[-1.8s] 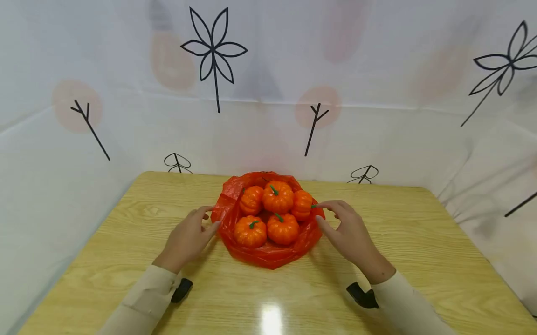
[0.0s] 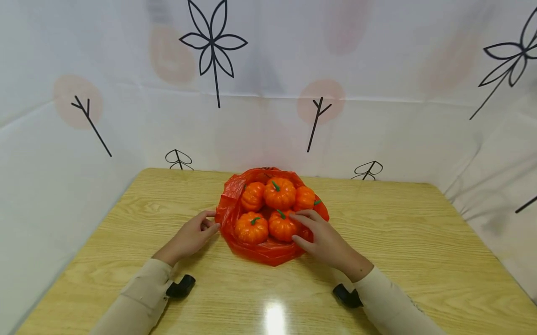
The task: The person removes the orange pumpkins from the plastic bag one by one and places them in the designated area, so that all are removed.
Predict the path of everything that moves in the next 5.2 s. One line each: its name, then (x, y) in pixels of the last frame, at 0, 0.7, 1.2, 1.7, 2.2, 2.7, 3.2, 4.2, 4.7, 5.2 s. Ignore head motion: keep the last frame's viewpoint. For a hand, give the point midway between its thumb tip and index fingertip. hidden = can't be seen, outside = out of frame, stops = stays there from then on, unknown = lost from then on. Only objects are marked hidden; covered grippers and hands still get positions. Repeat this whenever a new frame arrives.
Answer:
right hand: (297, 229) (295, 215) (293, 201) (289, 197) (288, 200) (289, 201) (290, 201) (292, 204) stops

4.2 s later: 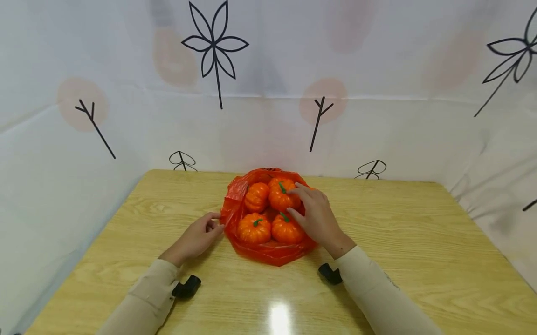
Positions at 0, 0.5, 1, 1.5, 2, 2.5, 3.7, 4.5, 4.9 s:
small orange pumpkin: (284, 195) (284, 195) (288, 198) (288, 199) (302, 194) (318, 190) (342, 193) (348, 200) (347, 200)
right hand: (295, 204) (295, 204) (297, 205) (300, 207) (315, 204) (331, 198) (353, 194) (360, 199) (359, 201)

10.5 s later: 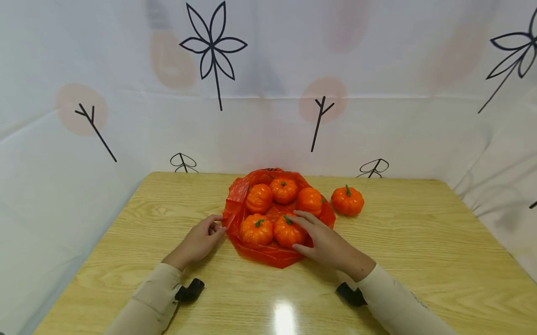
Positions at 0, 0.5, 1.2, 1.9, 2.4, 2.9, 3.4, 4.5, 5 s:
small orange pumpkin: (289, 230) (290, 230) (290, 231) (290, 231) (290, 231) (291, 224) (301, 207) (334, 185) (350, 181)
right hand: (297, 233) (297, 233) (297, 234) (298, 233) (297, 234) (300, 229) (311, 214) (344, 190) (360, 184)

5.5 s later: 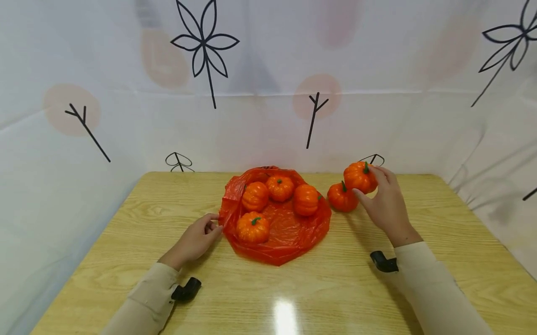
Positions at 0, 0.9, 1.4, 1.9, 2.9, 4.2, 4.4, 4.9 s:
small orange pumpkin: (361, 178) (370, 182) (373, 186) (372, 191) (372, 194) stops
right hand: (371, 179) (380, 182) (384, 185) (383, 192) (382, 195) (366, 182) (358, 184) (339, 190)

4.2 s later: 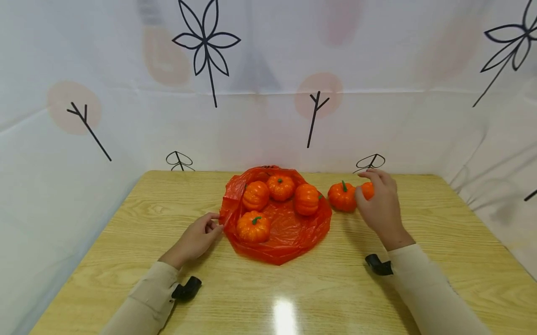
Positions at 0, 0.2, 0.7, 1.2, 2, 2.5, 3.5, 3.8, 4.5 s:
right hand: (367, 182) (359, 184) (340, 190) (322, 195) (316, 205) (315, 209) (314, 207) (312, 208) (318, 204)

